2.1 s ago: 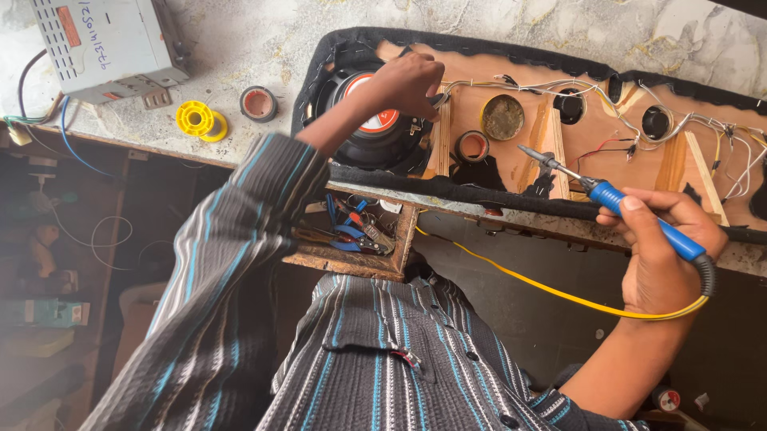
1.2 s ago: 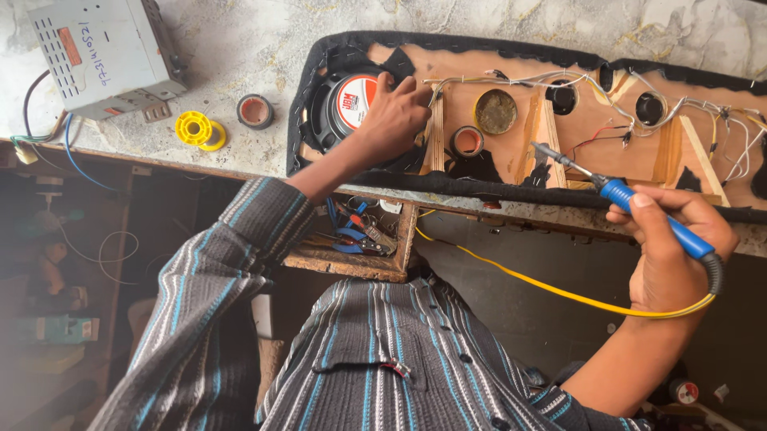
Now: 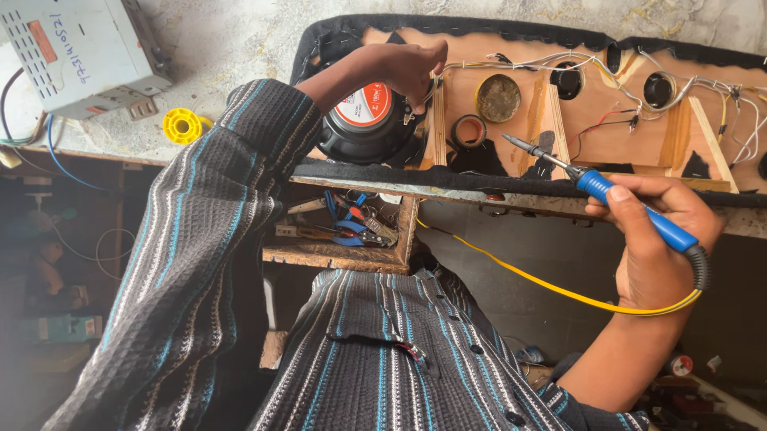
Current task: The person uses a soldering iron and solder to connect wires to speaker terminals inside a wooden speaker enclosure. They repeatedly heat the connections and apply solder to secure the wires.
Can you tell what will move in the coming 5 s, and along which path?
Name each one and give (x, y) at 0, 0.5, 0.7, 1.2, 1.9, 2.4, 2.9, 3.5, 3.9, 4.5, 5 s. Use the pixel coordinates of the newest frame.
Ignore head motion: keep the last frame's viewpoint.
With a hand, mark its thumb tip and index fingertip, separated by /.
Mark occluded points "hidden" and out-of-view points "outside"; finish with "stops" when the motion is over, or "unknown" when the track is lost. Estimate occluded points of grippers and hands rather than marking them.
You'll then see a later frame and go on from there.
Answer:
blue soldering iron: (599, 188) (616, 184) (576, 153) (245, 89) (247, 82) (248, 84) (250, 83) (547, 107) (612, 198) (595, 176) (561, 141)
yellow solder spool: (185, 126) (185, 126) (185, 126) (190, 135) (193, 126) (196, 123) (196, 119) (197, 100) stops
bundle of white speaker wires: (513, 66) (513, 59) (513, 59) (513, 59) (513, 59) (513, 59) (513, 59) (513, 59) (539, 57) (528, 50) (523, 52)
left hand: (416, 112)/(435, 68) (312, 14)/outside (270, 100)/(254, 92) (215, 141)/(170, 134) (208, 128)/(182, 127) (212, 125)/(187, 124) (212, 122)/(188, 120) (260, 93)/(236, 72) (443, 87)/(446, 80) (432, 94)/(433, 87) (424, 92)/(426, 83)
right hand: (619, 190)/(615, 185) (642, 197)/(643, 187) (600, 167)/(596, 154) (243, 84)/(250, 85) (244, 73)/(249, 77) (247, 73)/(253, 78) (251, 70)/(255, 77) (575, 114)/(561, 107) (638, 207)/(630, 199) (616, 184)/(614, 172) (578, 146)/(578, 136)

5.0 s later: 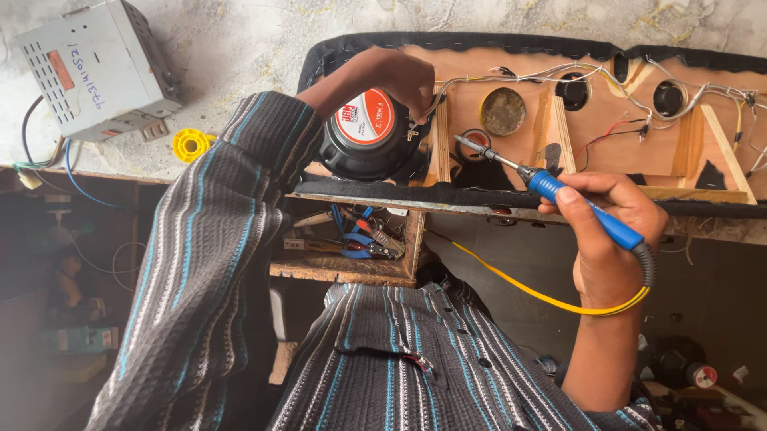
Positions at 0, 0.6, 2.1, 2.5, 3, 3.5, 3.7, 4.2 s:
blue soldering iron: (549, 187) (522, 176) (464, 143) (461, 141) (457, 135) (453, 134) stops
right hand: (567, 193)/(566, 181) (532, 178)/(533, 168) (468, 140)/(472, 139) (464, 138)/(469, 137) (456, 129)/(465, 126) (452, 126)/(464, 127) (452, 125)/(465, 127) (444, 133)/(460, 132)

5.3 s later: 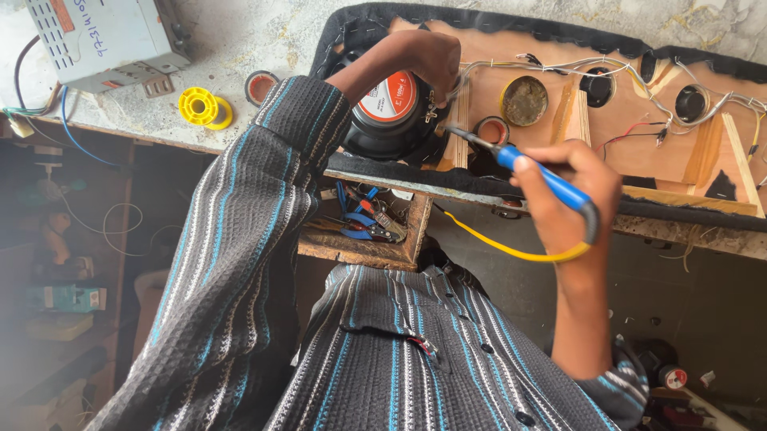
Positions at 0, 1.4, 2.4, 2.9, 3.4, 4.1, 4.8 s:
blue soldering iron: (515, 160) (594, 201) (694, 234) hidden hidden outside outside
yellow solder spool: (205, 109) (205, 109) (205, 109) (205, 109) (252, 143) outside outside
bundle of white speaker wires: (542, 67) (547, 71) (552, 85) stops
left hand: (440, 106)/(436, 91) (440, 108)/(441, 94) (356, 80)/(348, 85) (219, 132)/(186, 125) (265, 141)/(237, 134) (734, 333)/(722, 288) outside
right hand: (524, 161)/(528, 157) (615, 206)/(620, 211) (700, 265)/(722, 242) unknown

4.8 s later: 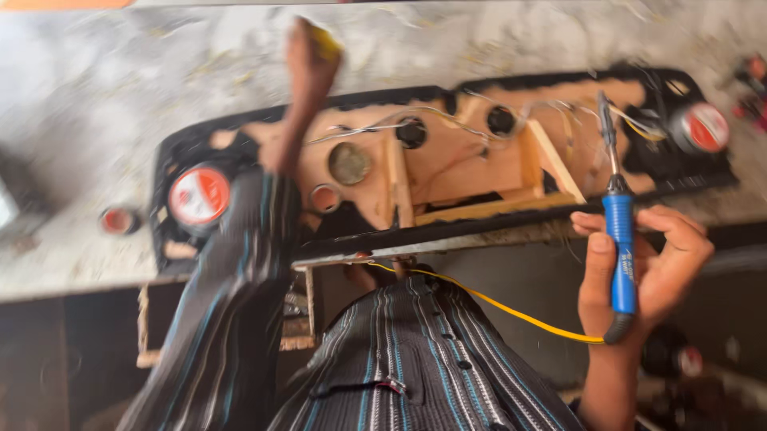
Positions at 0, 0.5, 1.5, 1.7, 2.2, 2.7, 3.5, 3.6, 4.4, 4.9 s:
blue soldering iron: (618, 213) (561, 257) (485, 241) (495, 233) (518, 234) hidden hidden hidden hidden hidden
yellow solder spool: (321, 43) (329, 71) stops
bundle of white speaker wires: (362, 129) (362, 129) (362, 129) (362, 129) (362, 129) (336, 150) (351, 141) (351, 141) (351, 146) (393, 114)
left hand: (329, 46)/(305, 14) (283, 72)/(253, 22) (284, 215)/(261, 200) (314, 208)/(283, 191) (356, 190)/(340, 167) (394, 130)/(394, 128) (393, 126)/(390, 129) (394, 126)/(389, 128) (390, 121)/(383, 132) (378, 104)/(380, 111)
right hand: (600, 230)/(642, 214) (546, 269)/(546, 263) (477, 242)/(477, 232) (483, 245)/(481, 230) (482, 265)/(488, 246) (511, 170)/(509, 168) (402, 131)/(401, 119) (406, 128)/(399, 117) (402, 119)/(404, 117) (412, 104)/(415, 100)

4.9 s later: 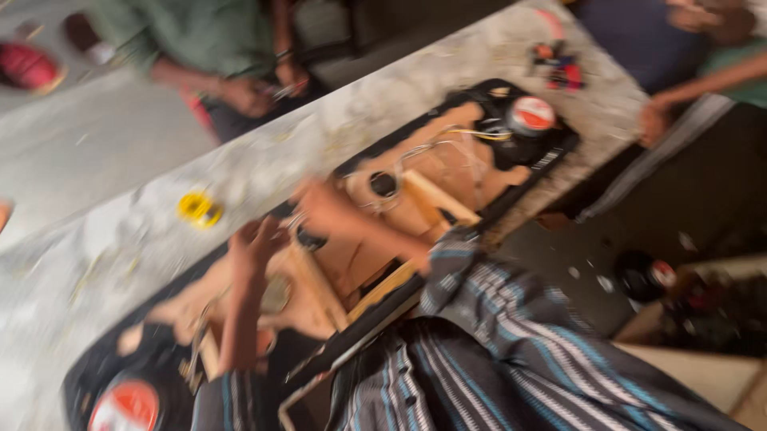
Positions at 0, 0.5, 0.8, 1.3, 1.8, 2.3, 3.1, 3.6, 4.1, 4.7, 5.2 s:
round flux tin: (274, 293) (274, 293) (274, 293) (274, 293) (274, 293) (274, 293) (274, 293) (274, 293) (274, 293) (269, 300) (242, 289)
bundle of white speaker wires: (288, 224) (286, 221) (292, 220) (260, 258) (269, 266) (262, 246) (267, 255) (270, 256) (247, 281) (241, 290) (244, 283)
left hand: (270, 220)/(278, 223) (279, 207)/(279, 220) (294, 226)/(298, 222) (270, 256)/(272, 255) (274, 251)/(276, 253) (278, 245)/(279, 250) (271, 252)/(268, 256) (263, 264)/(264, 261) (241, 273)/(246, 273) (256, 306)/(220, 299) (254, 311)/(194, 297)
right hand: (302, 207)/(304, 202) (297, 208)/(297, 206) (304, 219)/(298, 216) (266, 255)/(261, 256) (272, 253)/(271, 252) (273, 259)/(262, 254) (281, 253)/(277, 250) (474, 235)/(466, 223) (470, 287)/(465, 284) (243, 284)/(246, 283) (246, 281)/(253, 278)

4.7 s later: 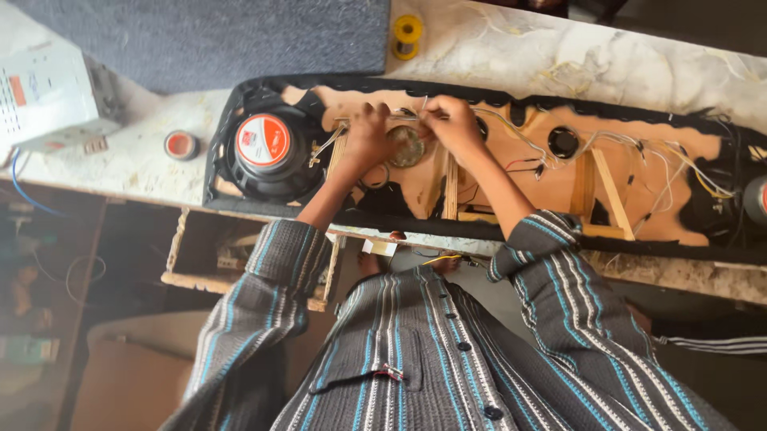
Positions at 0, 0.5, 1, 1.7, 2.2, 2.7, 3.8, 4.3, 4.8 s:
blue soldering iron: hidden hidden hidden hidden hidden hidden (566, 258) (617, 321) outside
yellow solder spool: (406, 36) (406, 36) (406, 36) (406, 36) (406, 36) (406, 36) (406, 36) (406, 36) (428, 44)
round flux tin: (404, 146) (398, 115) (401, 112) (405, 100) (406, 101) (389, 120) (413, 121) stops
bundle of white speaker wires: (415, 116) (421, 112) (420, 107) (421, 112) (418, 109) (424, 111) (444, 112) (449, 112) (451, 112)
left hand: (407, 140)/(387, 111) (410, 142)/(383, 90) (411, 139)/(392, 93) (401, 131)/(404, 80) (398, 134)/(412, 88) (395, 150)/(374, 105) (427, 123)/(418, 109) (445, 121)/(427, 106) (439, 44)/(432, 7)
right hand: (419, 112)/(422, 114) (422, 112)/(430, 114) (415, 103)/(418, 105) (421, 112)/(421, 120) (420, 107)/(419, 116) (423, 111)/(429, 109) (559, 266)/(560, 251) (597, 326)/(609, 318) outside

